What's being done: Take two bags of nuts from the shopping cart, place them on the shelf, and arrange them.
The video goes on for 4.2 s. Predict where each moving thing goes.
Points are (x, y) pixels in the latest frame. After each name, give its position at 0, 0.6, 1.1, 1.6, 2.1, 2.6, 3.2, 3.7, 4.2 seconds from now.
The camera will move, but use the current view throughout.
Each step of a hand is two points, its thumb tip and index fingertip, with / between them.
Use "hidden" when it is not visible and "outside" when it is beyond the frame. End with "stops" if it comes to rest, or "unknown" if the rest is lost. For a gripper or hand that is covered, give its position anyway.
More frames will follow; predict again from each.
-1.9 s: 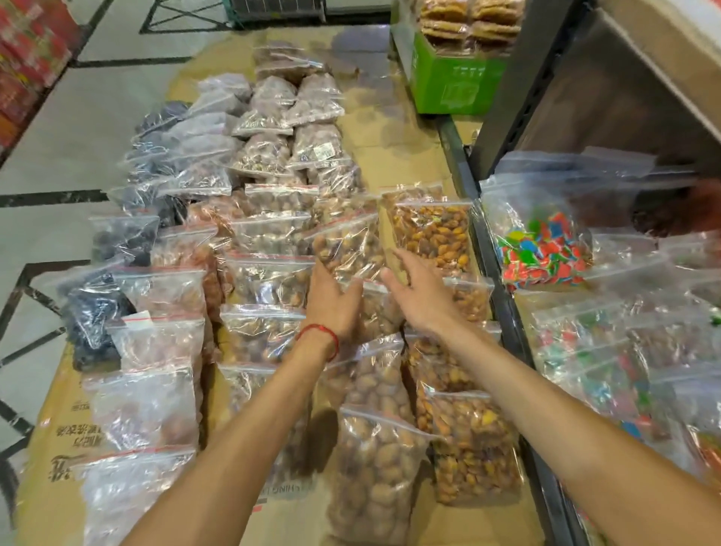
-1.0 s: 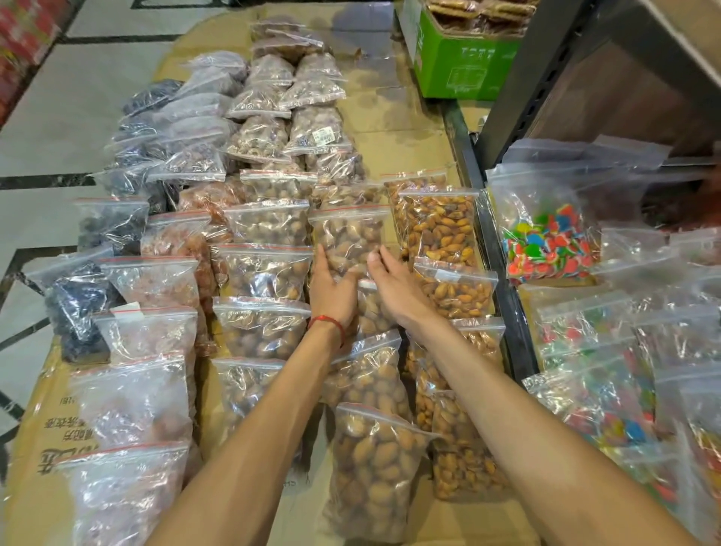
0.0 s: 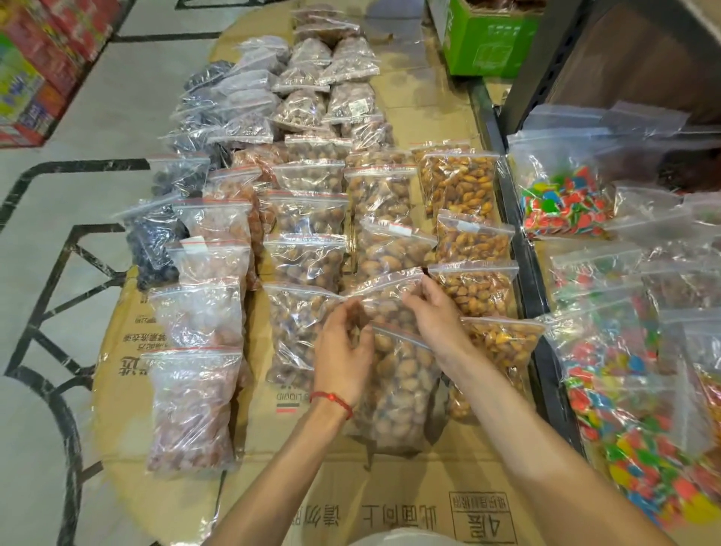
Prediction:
zip bag of pecans with white label: (391, 250) (391, 250) (391, 250) (381, 245) (384, 237) stops
clear zip bag of pecans: (385, 304) (386, 305) (393, 304) (387, 297) (392, 289) (392, 286) (384, 287) stops
clear zip bag of pecans: (399, 390) (399, 390) (399, 390) (399, 390) (399, 390) (399, 390) (398, 382) (398, 391) (396, 357)
left hand: (366, 328)/(365, 303) (385, 316)/(371, 318) (392, 289)/(377, 291) (391, 283)/(372, 281) (396, 269)/(367, 258) (397, 277)/(358, 269) (392, 378)/(378, 354) (391, 376)/(388, 366) (395, 336)/(368, 317)
right hand: (398, 294)/(409, 287) (408, 299)/(404, 303) (406, 284)/(404, 284) (390, 266)/(407, 251) (396, 255)/(412, 244) (395, 289)/(432, 268) (408, 390)/(440, 361) (415, 374)/(424, 365) (417, 335)/(438, 320)

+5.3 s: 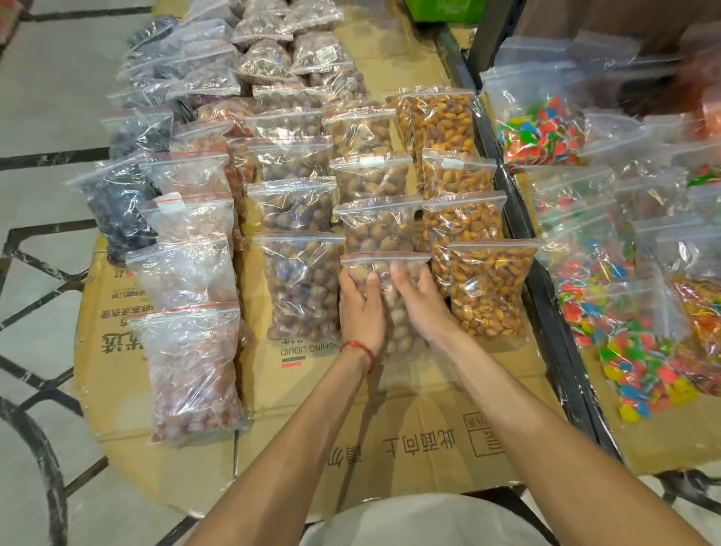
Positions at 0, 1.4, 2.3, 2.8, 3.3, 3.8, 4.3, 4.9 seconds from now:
clear zip bag of pecans: (386, 303) (405, 298) stops
zip bag of almonds with white label: (457, 175) (457, 175) (457, 175) (457, 175) (457, 175) (470, 172) (479, 165) (479, 165)
clear zip bag of almonds: (463, 220) (463, 220) (463, 220) (463, 220) (463, 220) (463, 220) (477, 225) (484, 223)
left hand: (374, 271)/(358, 264) (516, 311)/(482, 270) (471, 160)/(453, 137) (440, 125)/(408, 117) (434, 137)/(409, 135) (457, 163)/(429, 154) (466, 212)/(414, 197) (487, 206)/(440, 195)
right hand: (392, 261)/(397, 261) (561, 296)/(555, 263) (509, 153)/(515, 149) (462, 118)/(471, 111) (466, 132)/(468, 126) (497, 163)/(498, 156) (489, 190)/(489, 188) (489, 187)/(483, 179)

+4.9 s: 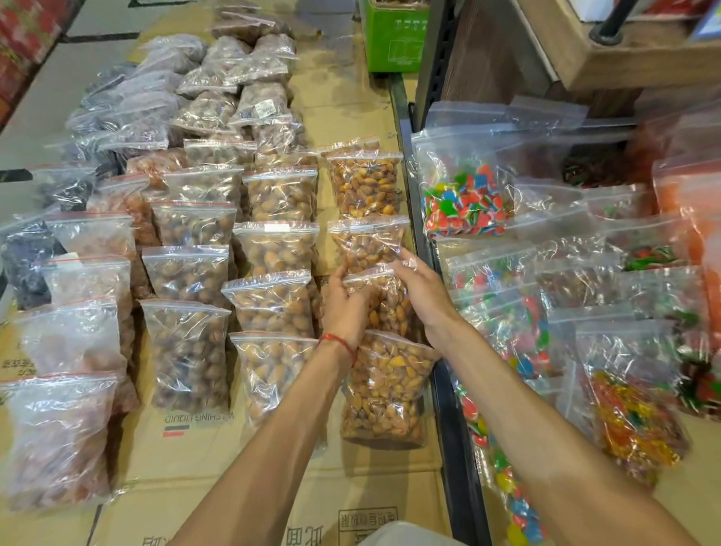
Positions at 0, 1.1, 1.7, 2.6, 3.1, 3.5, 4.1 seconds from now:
clear zip bag of almonds: (386, 390) (386, 390) (386, 390) (381, 391) (378, 376) (384, 381) (381, 384)
left hand: (383, 285)/(350, 263) (367, 262)/(329, 240) (361, 255)/(333, 236) (376, 347)/(345, 320) (372, 339)/(353, 316) (376, 342)/(366, 328) (374, 344)/(359, 324)
right hand: (392, 262)/(396, 248) (391, 246)/(413, 226) (390, 253)/(401, 233) (399, 355)/(414, 336) (397, 334)/(416, 320) (398, 343)/(408, 329) (392, 349)/(397, 336)

